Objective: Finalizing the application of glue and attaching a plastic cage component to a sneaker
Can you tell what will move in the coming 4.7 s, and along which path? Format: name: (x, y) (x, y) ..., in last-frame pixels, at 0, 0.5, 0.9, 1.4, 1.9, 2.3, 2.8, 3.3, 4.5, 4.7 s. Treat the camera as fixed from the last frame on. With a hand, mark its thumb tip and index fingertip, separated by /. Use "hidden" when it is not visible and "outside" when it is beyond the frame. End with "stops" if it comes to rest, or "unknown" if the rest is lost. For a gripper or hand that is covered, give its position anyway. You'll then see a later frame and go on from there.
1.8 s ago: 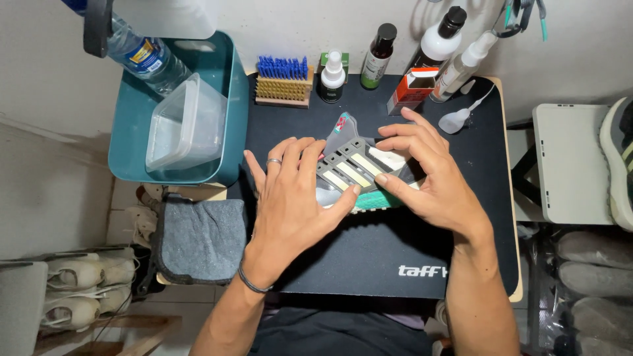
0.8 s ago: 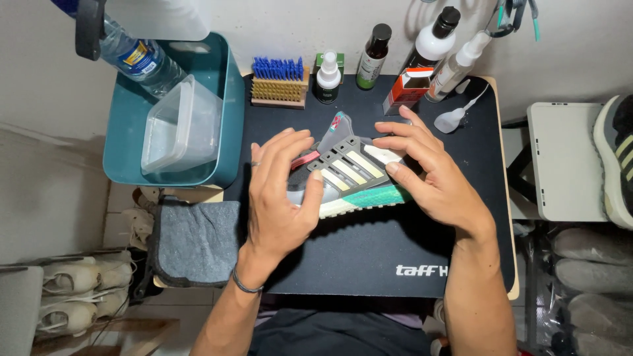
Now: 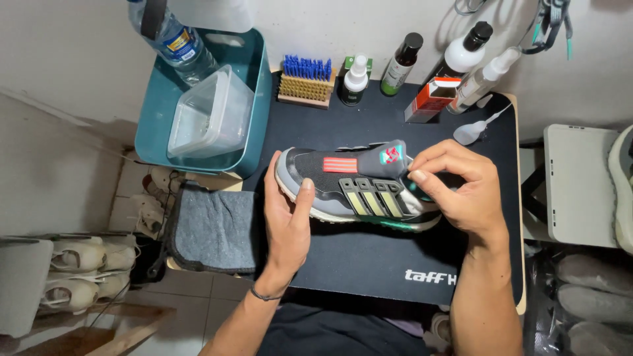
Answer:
grey and black sneaker with pale stripes and red tongue strip: (356, 188) (378, 198) (400, 197) (405, 190) (390, 187) (388, 189) (380, 191) (368, 197) (379, 184) (380, 179)
left hand: (308, 182)/(277, 155) (337, 134)/(340, 108) (368, 110)/(386, 98) (398, 109)/(400, 96) (365, 104)/(376, 89) (379, 110)/(374, 97) (360, 103)/(364, 89) (388, 135)/(384, 103) (370, 109)/(361, 90) (377, 106)/(363, 84)
right hand: (412, 170)/(414, 180) (415, 148)/(394, 140) (420, 148)/(420, 131) (424, 141)/(409, 129) (413, 135)/(396, 128) (413, 138)/(397, 130) (406, 149)/(400, 133) (391, 164)/(392, 139) (380, 164)/(366, 139) (382, 156)/(370, 132)

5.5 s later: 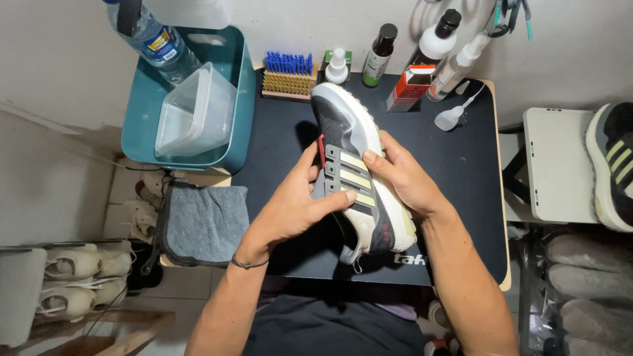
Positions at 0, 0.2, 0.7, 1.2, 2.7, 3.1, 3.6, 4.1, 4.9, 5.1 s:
left hand: (360, 200)/(328, 135) (350, 200)/(322, 133) (354, 198)/(326, 129) (350, 198)/(331, 146) (320, 183)/(317, 177) (321, 183)/(319, 178) (318, 183)/(320, 177) (315, 178)/(319, 165) (322, 164)/(321, 161) (320, 162)/(321, 161)
right hand: (362, 152)/(350, 134) (367, 161)/(352, 132) (365, 197)/(357, 144) (366, 195)/(362, 136) (369, 188)/(373, 127) (371, 187)/(375, 126) (372, 189)/(375, 127) (371, 194)/(366, 135) stops

